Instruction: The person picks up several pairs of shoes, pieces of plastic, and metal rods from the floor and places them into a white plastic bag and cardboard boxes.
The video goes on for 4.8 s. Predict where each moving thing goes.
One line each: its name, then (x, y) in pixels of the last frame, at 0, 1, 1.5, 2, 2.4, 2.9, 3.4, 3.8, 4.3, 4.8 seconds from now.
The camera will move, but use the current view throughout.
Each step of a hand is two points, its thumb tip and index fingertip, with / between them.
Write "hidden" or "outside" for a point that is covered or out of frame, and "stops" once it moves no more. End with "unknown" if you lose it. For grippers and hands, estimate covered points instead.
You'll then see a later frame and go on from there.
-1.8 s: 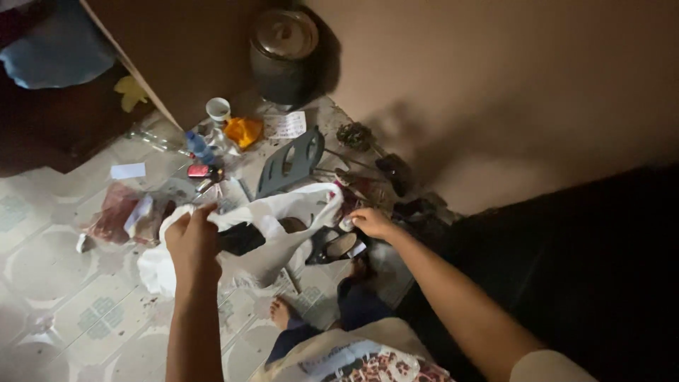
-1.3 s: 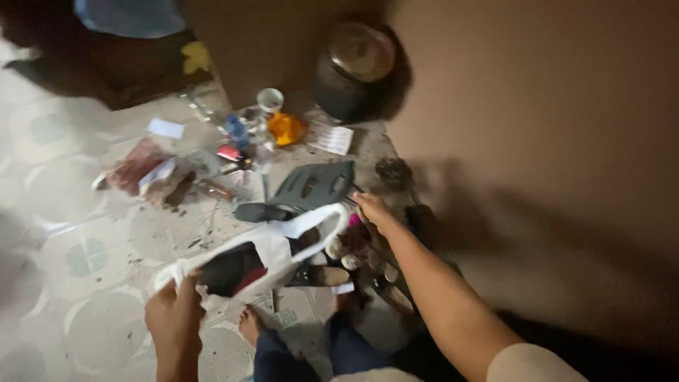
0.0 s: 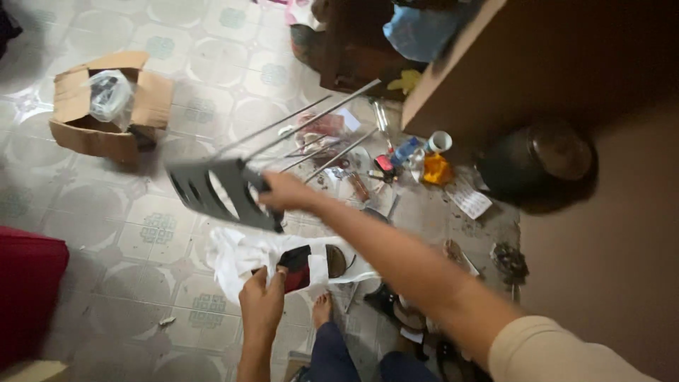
white plastic bag: (281, 265) (344, 232) (390, 199) (385, 188) (370, 184) (384, 174) (381, 200) (424, 229) stops
shoe rack side panel with metal rods: (225, 194) (217, 240) (217, 240) (217, 240) (217, 240) (217, 240) hidden hidden hidden hidden
dark sandal with gray sole: (388, 223) (388, 223) (388, 223) (388, 223) (394, 219) (433, 210) (467, 238) (511, 319) (511, 320) (493, 289)
black buckled sandal: (500, 327) (500, 327) (500, 327) (500, 327) (500, 327) (500, 327) (500, 327) (500, 327) (509, 338) (495, 301)
left hand: (281, 268)/(280, 272) (321, 243)/(321, 252) (335, 213)/(329, 207) (346, 189)/(337, 177) (335, 185)/(329, 173) (348, 192)/(343, 184) (351, 204)/(348, 205) (421, 260)/(420, 252) (465, 309)/(464, 299) (442, 280)/(438, 273)
right hand: (262, 198)/(265, 185) (365, 228)/(366, 213) (426, 274)/(429, 266) (400, 243)/(401, 236) (394, 240)/(401, 226) (409, 236)/(414, 236) (442, 259)/(443, 260) (484, 334)/(481, 348) (488, 332)/(498, 342) (477, 306)/(486, 314)

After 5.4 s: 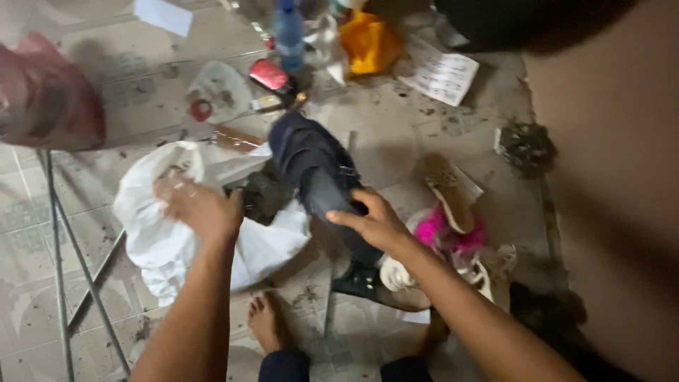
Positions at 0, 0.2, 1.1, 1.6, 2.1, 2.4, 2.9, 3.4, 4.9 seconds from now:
white plastic bag: (207, 228) (202, 243) (205, 196) stops
dark sandal with gray sole: (324, 191) (245, 174) hidden hidden hidden hidden hidden hidden hidden
black buckled sandal: (318, 154) (222, 117) hidden hidden hidden hidden hidden hidden hidden
cream strappy sandal: (480, 279) (480, 279) (480, 279) (480, 279) (485, 263) (479, 259) (467, 262) (441, 238) (541, 243)
cream strappy sandal: (499, 278) (499, 278) (499, 278) (499, 278) (499, 278) (499, 278) (499, 278) (516, 282) outside
pink fluffy slipper: (433, 231) (433, 231) (433, 231) (433, 231) (433, 231) (436, 227) (408, 230) (398, 218) (398, 218)
pink fluffy slipper: (462, 237) (462, 237) (462, 237) (462, 237) (462, 237) (460, 225) (429, 220) (392, 177) (392, 177)
left hand: (239, 194)/(179, 180) (232, 218)/(219, 209) (252, 249)/(223, 221) (421, 271)/(419, 260) (438, 271)/(425, 276) (435, 248)/(421, 246) (407, 256)/(386, 251) (440, 266)/(422, 259) (506, 258)/(470, 242)
right hand: (334, 213)/(351, 195) (256, 199)/(266, 182) (341, 224)/(341, 219) (461, 283)/(480, 272) (456, 273)/(461, 262) (460, 265)/(453, 256) (447, 261)/(444, 263) (476, 293)/(477, 292) (578, 306)/(556, 276)

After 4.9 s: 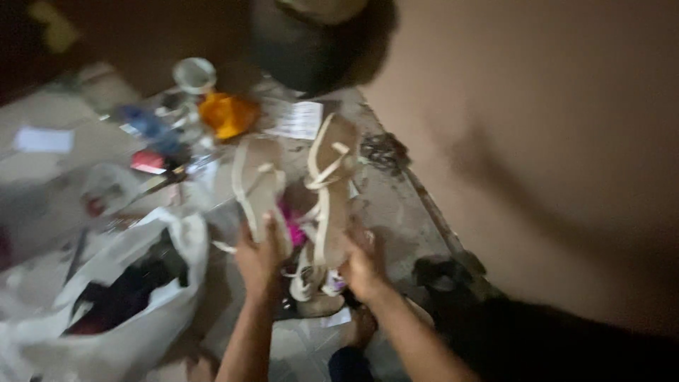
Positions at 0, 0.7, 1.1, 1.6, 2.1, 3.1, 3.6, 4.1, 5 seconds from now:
white plastic bag: (117, 297) (117, 297) (97, 349) (78, 326) (80, 342) (34, 364) (23, 325) (48, 319) (142, 256)
cream strappy sandal: (260, 196) (31, 319) outside outside outside outside outside outside hidden
cream strappy sandal: (332, 191) (51, 311) outside outside outside hidden hidden hidden hidden
cream sneaker: (308, 274) (308, 274) (308, 274) (308, 274) (308, 274) (308, 274) (308, 274) (308, 274) (309, 247)
cream sneaker: (335, 273) (335, 273) (335, 273) (335, 273) (335, 273) (335, 273) (335, 273) (335, 273) (346, 256)
left hand: (272, 217)/(263, 219) (84, 331)/(64, 318) outside outside outside outside outside outside (298, 275)/(275, 269)
right hand: (340, 233)/(333, 221) (111, 301)/(116, 301) outside/(9, 274) (92, 341)/(77, 327) (150, 329)/(158, 316) (129, 239)/(130, 231) (65, 235)/(76, 248) (127, 269)/(142, 250) (337, 280)/(346, 270)

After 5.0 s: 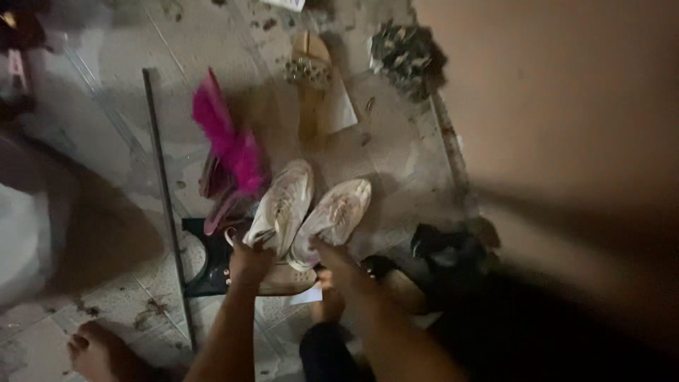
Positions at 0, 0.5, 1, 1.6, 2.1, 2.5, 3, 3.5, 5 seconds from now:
cream sneaker: (280, 209) (270, 185) (276, 3) hidden hidden hidden hidden hidden hidden
cream sneaker: (332, 221) (409, 200) (645, 158) hidden hidden hidden hidden hidden hidden
left hand: (265, 250)/(229, 238) (268, 231)/(248, 217) unknown
right hand: (318, 253)/(331, 235) (358, 239)/(374, 218) (607, 244)/(656, 228) unknown

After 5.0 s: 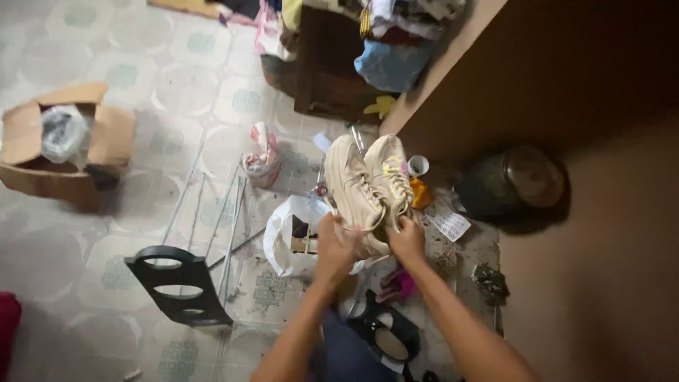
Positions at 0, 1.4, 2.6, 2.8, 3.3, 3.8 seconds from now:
white plastic bag: (297, 236) (306, 207) (320, 202) (333, 206) stops
cream sneaker: (352, 186) (307, 211) (309, 200) stops
cream sneaker: (390, 183) (308, 245) (294, 225) stops
black flat shoe: (385, 340) (385, 340) (385, 340) (385, 340) (375, 321) (421, 331)
black flat shoe: hidden hidden hidden hidden outside (425, 380)
left hand: (356, 229)/(335, 215) (282, 211)/(274, 210) (337, 236)/(338, 225) (394, 276)/(396, 269) (397, 354)/(390, 353) (429, 339)/(424, 338)
right hand: (386, 223)/(393, 221) (322, 223)/(322, 214) (397, 282)/(400, 276) (415, 322)/(417, 318) (428, 368)/(429, 373) (426, 376)/(429, 376)

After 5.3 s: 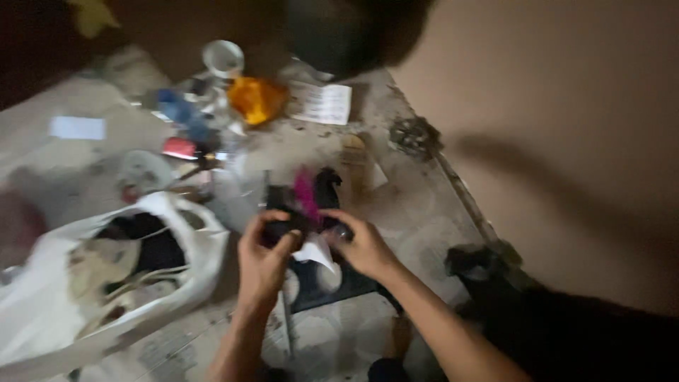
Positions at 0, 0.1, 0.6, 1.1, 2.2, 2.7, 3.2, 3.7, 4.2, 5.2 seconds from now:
black flat shoe: (280, 212) (262, 224) (57, 216) (50, 284) (86, 303) (81, 335) hidden hidden hidden hidden
black flat shoe: (331, 202) (306, 215) (323, 220) (343, 202) (149, 263) (149, 263) hidden hidden hidden hidden
small white paper slip: (315, 251) (291, 263) (341, 160) (353, 137) (251, 223) (263, 239) (335, 217) (390, 201) stops
narrow black shoe: (463, 263) (463, 263) (463, 263) (463, 263) (463, 263) (463, 263) (463, 263) (473, 275) (449, 236) (434, 219)
black plastic rack panel: (477, 271) (477, 271) (477, 271) (477, 271) (477, 271) (477, 271) (477, 271) (477, 271) (477, 271) (521, 261)
black plastic rack panel: (331, 281) (331, 281) (331, 281) (331, 281) (331, 281) (331, 281) (331, 281) (331, 281) (331, 281) (346, 275)
left hand: (293, 233)/(285, 220) (271, 241)/(261, 226) (128, 235)/(109, 220) (129, 294)/(124, 273) (143, 290)/(125, 313) (251, 244)/(253, 241) (402, 239)/(390, 225) (474, 243)/(471, 235) (460, 263)/(444, 241) (403, 264)/(392, 253)
right hand: (327, 230)/(323, 216) (296, 249)/(296, 230) (301, 206)/(317, 183) (333, 182)/(346, 148) (230, 231)/(233, 241) (273, 250)/(276, 259) (449, 275)/(450, 273) (476, 276)/(489, 278) (456, 269)/(459, 259) (514, 270)/(517, 271)

